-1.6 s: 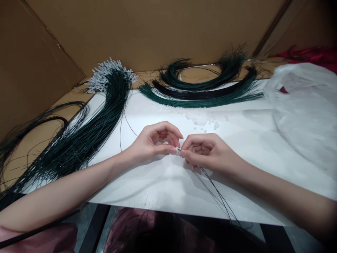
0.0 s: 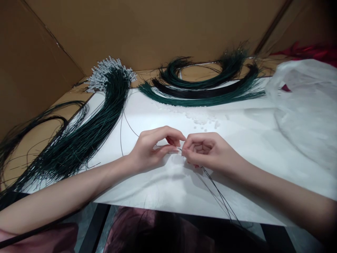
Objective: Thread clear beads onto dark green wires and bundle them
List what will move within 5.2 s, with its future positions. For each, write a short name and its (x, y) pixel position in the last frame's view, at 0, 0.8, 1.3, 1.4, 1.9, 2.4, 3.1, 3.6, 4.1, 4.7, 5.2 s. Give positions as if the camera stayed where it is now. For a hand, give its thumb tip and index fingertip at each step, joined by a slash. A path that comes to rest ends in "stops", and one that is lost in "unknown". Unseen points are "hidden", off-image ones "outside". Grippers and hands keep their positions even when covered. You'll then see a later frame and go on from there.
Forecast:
left hand: (180, 151)/(183, 141) (182, 153)/(183, 136) (182, 154)/(177, 136) (182, 154)/(178, 137) (182, 154)/(178, 138) (182, 154)/(180, 134) (180, 146)/(178, 133) (180, 146)/(176, 134) (183, 121)/(183, 117) (191, 116)/(191, 117) (178, 145)/(177, 133)
right hand: (187, 158)/(186, 159) (184, 159)/(185, 159) (182, 157)/(186, 159) (183, 157)/(186, 160) (181, 158)/(184, 159) (178, 153)/(191, 145) (181, 143)/(186, 150) (178, 149)/(183, 153) (181, 151)/(185, 154) (182, 152)/(186, 154) (182, 149)/(184, 149)

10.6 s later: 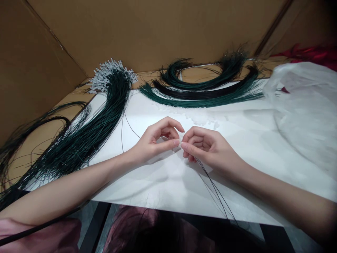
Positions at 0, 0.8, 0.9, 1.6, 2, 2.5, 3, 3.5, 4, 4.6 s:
left hand: (182, 143)/(182, 132) (178, 133)/(181, 129) (178, 133)/(182, 130) (183, 138)/(187, 132) (185, 136)/(189, 130) (184, 136)/(187, 130) (183, 137)/(184, 132) (183, 136)/(184, 132) (183, 137)/(184, 135) (178, 133)/(176, 133)
right hand: (179, 146)/(186, 146) (182, 144)/(184, 149) (182, 143)/(184, 149) (181, 141)/(187, 144) (181, 140)/(190, 138) (179, 143)/(186, 135) (177, 144)/(185, 135) (177, 146)/(185, 135) (176, 148)/(184, 135) (182, 144)/(191, 155)

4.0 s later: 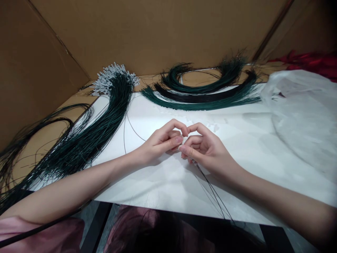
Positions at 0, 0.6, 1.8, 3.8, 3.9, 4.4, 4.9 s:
dark green wires threaded with clear beads: (197, 164) (195, 165) (204, 173) (149, 146) (148, 144) (153, 141) (154, 140)
loose bundle of long dark wires: (39, 126) (39, 126) (39, 126) (10, 138) (11, 139) (7, 142) (5, 142)
left hand: (184, 139)/(185, 137) (180, 136)/(178, 135) (186, 165)/(186, 158) (61, 124)/(67, 121) (61, 124)/(66, 123) (59, 127)/(67, 122) unknown
right hand: (177, 150)/(185, 138) (183, 146)/(192, 157) (199, 180)/(211, 179) (138, 146)/(150, 143) (139, 144)/(151, 141) (144, 140)/(153, 137) (146, 137)/(153, 137)

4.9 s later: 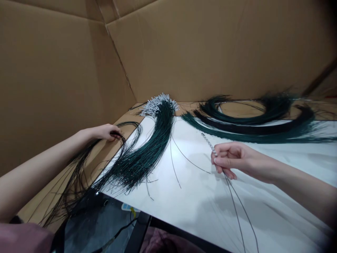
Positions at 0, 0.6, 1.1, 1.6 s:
dark green wires threaded with clear beads: (222, 170) (222, 170) (195, 154) (193, 154)
loose bundle of long dark wires: (92, 148) (92, 148) (116, 146) (119, 146)
right hand: (214, 166)/(218, 166) (212, 164)/(218, 165) (188, 147)/(192, 149) (184, 146)/(188, 149)

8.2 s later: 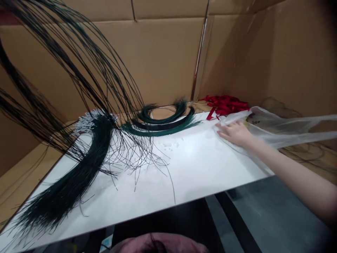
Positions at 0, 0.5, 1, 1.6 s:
loose bundle of long dark wires: hidden hidden (83, 67) (128, 133)
translucent white plastic bag: (271, 130) (250, 124) stops
right hand: (218, 132)/(218, 127) (175, 137)/(171, 136) (150, 88)/(138, 100) (135, 119)/(129, 143)

